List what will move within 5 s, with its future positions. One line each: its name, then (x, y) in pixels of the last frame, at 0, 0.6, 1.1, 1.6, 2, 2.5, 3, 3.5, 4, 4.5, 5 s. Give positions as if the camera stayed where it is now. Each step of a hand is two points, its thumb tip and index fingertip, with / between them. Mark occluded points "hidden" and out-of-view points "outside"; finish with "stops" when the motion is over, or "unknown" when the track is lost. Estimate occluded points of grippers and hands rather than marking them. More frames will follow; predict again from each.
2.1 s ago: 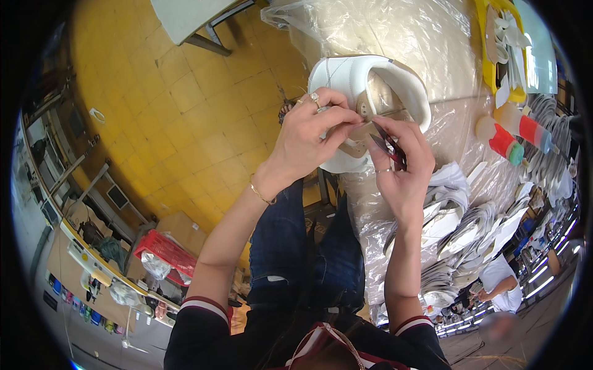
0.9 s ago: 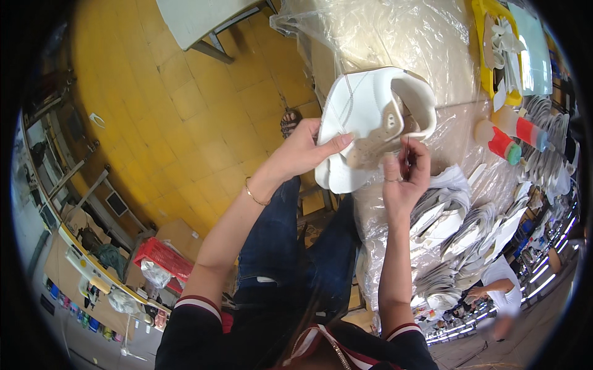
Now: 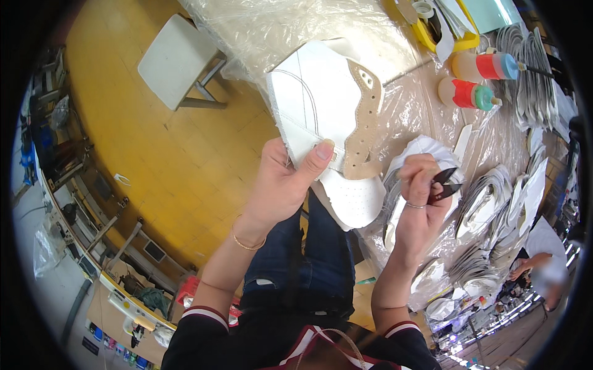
white sneaker upper with tan suede trim: (326, 129) (359, 117) (387, 122) (384, 141) (385, 150) (403, 152) (398, 144) (384, 205) (359, 180) (357, 176) (364, 180)
red and black thread snips: (441, 188) (398, 198) (420, 190) (451, 177) (448, 206) (458, 207) (452, 183) (466, 213) (407, 162) (398, 154) (392, 157)
left hand: (327, 146)/(339, 134) (372, 163)/(379, 152) (390, 165)/(392, 161) (351, 135)/(371, 131) (326, 126)/(345, 141) (341, 128)/(356, 133) (397, 193)/(397, 145) (370, 194)/(398, 184) (363, 146)/(368, 132) (368, 134)/(358, 134) (379, 138)/(368, 135)
right hand: (411, 167)/(404, 169) (399, 181)/(409, 156) (399, 174)/(409, 162) (437, 169)/(435, 157) (422, 198)/(440, 162) (435, 194)/(458, 166) (432, 174)/(448, 153) (427, 191)/(457, 158) (381, 161)/(386, 161) (394, 163)/(399, 138) (389, 164)/(392, 146)

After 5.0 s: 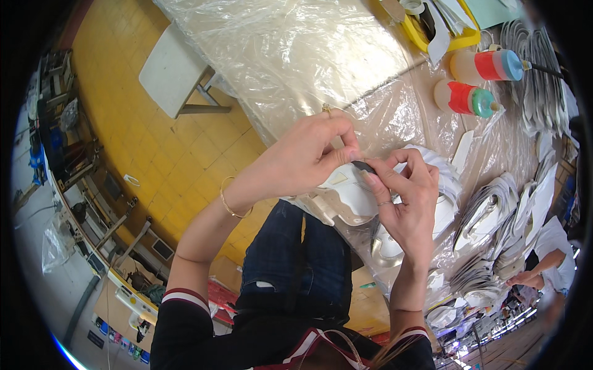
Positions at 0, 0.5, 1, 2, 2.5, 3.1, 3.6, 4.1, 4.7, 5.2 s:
white sneaker upper with tan suede trim: (341, 196) (344, 197) (338, 197) (343, 185) (349, 160) (358, 172) (354, 163) (353, 156) (349, 151) (313, 158)
red and black thread snips: (372, 172) (383, 165) (395, 190) (397, 165) (439, 169) (425, 183) (390, 172) (453, 207) (456, 171) (427, 196)
left hand: (356, 152)/(346, 149) (366, 149)/(354, 145) (369, 167)/(362, 163) (370, 113)/(360, 118) (268, 121)/(314, 109) (309, 153)/(349, 141) (317, 136)/(353, 124) (314, 126)/(344, 122) (308, 125)/(341, 119) (243, 133)/(296, 108)
right hand: (369, 179)/(373, 160) (377, 174)/(383, 157) (364, 191)/(377, 173) (372, 166)/(382, 155) (426, 170)/(420, 166) (404, 173)/(419, 163) (397, 165)/(397, 150) (462, 190)/(455, 200) (442, 162)/(432, 165) (377, 182)/(392, 168)

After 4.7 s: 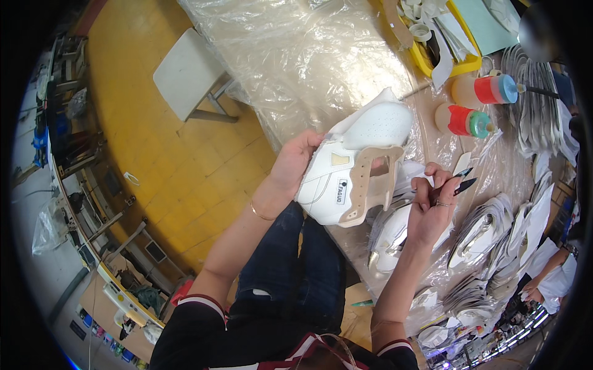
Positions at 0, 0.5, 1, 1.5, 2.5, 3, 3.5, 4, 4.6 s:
white sneaker upper with tan suede trim: (355, 165) (335, 155) (132, 110) (80, 111) (83, 9) hidden hidden outside outside
red and black thread snips: (452, 187) (426, 205) (38, 121) (33, 131) hidden hidden hidden hidden hidden
left hand: (319, 137)/(350, 134) (265, 136)/(315, 118) (62, 155)/(61, 135) (41, 150)/(40, 140) unknown
right hand: (440, 178)/(431, 181) (381, 191)/(395, 179) (48, 135)/(53, 140) (32, 133)/(34, 130) unknown

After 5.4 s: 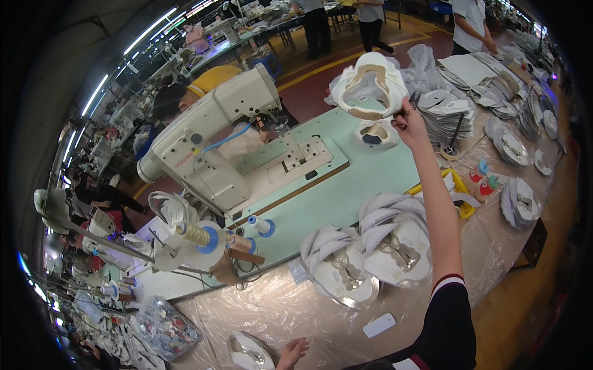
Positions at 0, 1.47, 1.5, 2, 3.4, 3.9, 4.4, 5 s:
white sneaker upper with tan suede trim: (369, 88) (399, 156) stops
red and black thread snips: (398, 120) (484, 292) (481, 309) outside (492, 363) (538, 281) (535, 193) (542, 195)
left hand: (300, 341)/(302, 341) (312, 364)/(309, 357) (314, 368)/(311, 360) outside (517, 347)/(516, 339) (533, 294)/(527, 290) (542, 262)/(539, 261) (553, 244)/(550, 238)
right hand: (405, 99)/(402, 108) (475, 277)/(474, 278) (473, 300)/(472, 301) outside (492, 359)/(488, 362) (535, 283)/(535, 284) (533, 192)/(535, 193) (540, 195)/(539, 196)

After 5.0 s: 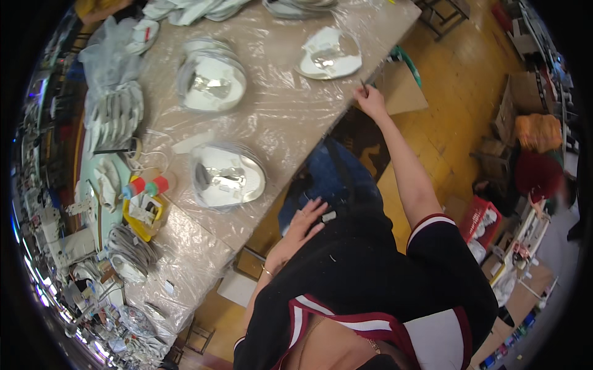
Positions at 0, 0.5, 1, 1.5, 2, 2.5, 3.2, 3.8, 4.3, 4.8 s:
red and black thread snips: (364, 90) (395, 30) (361, 22) (351, 33) (361, 43) (361, 52) (334, 53) (321, 73) (322, 81) (321, 79)
white shoe upper with grey lining: (329, 55) (329, 55) (329, 55) (332, 63) (335, 66) (328, 67) (322, 87) (328, 97) (329, 99) (327, 105)
left hand: (322, 225)/(325, 205) (351, 131)/(348, 122) (314, 99)/(310, 95) (321, 100)/(312, 98) (314, 79)/(296, 85) (305, 80)/(303, 74) (307, 91)/(304, 85) (311, 87)/(307, 84) (309, 86)/(306, 88) (306, 83)/(303, 86)
right hand: (354, 92)/(360, 90) (381, 27)/(382, 29) (349, 30)/(345, 20) (345, 43)/(339, 36) (355, 55)/(348, 46) (343, 61)/(345, 50) (326, 64)/(328, 64) (316, 81)/(316, 77) (327, 84)/(319, 75) (324, 83)/(317, 77)

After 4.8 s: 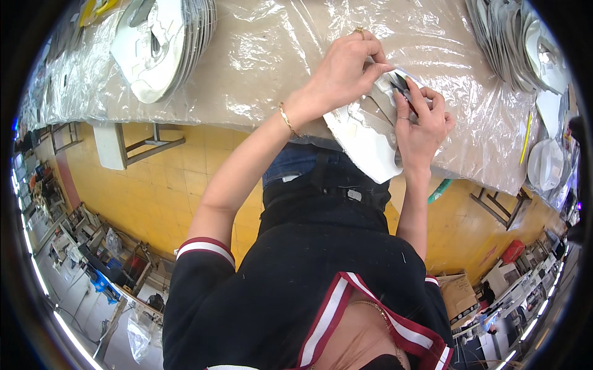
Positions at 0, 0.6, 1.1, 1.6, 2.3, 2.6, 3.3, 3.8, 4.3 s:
red and black thread snips: (402, 90) (394, 79) (467, 119) (445, 121) (448, 123) (447, 123) (447, 124) (462, 126) (459, 140)
white shoe upper with grey lining: (371, 125) (367, 122) (397, 119) (388, 124) (390, 128) (391, 128) (391, 129) (394, 127) (402, 128)
left hand: (387, 67)/(379, 63) (385, 59)/(375, 62) (393, 78)/(394, 54) (415, 91)/(408, 81) (421, 114)/(412, 100) (421, 114)/(417, 102) (420, 116)/(417, 104) (421, 109)/(420, 91) (430, 122)/(439, 100)
right hand: (398, 97)/(405, 83) (388, 84)/(392, 73) (459, 106)/(469, 97) (440, 117)/(445, 103) (440, 129)/(449, 113) (441, 129)/(450, 113) (442, 131)/(451, 118) (455, 127)/(463, 115) (441, 133)/(450, 113)

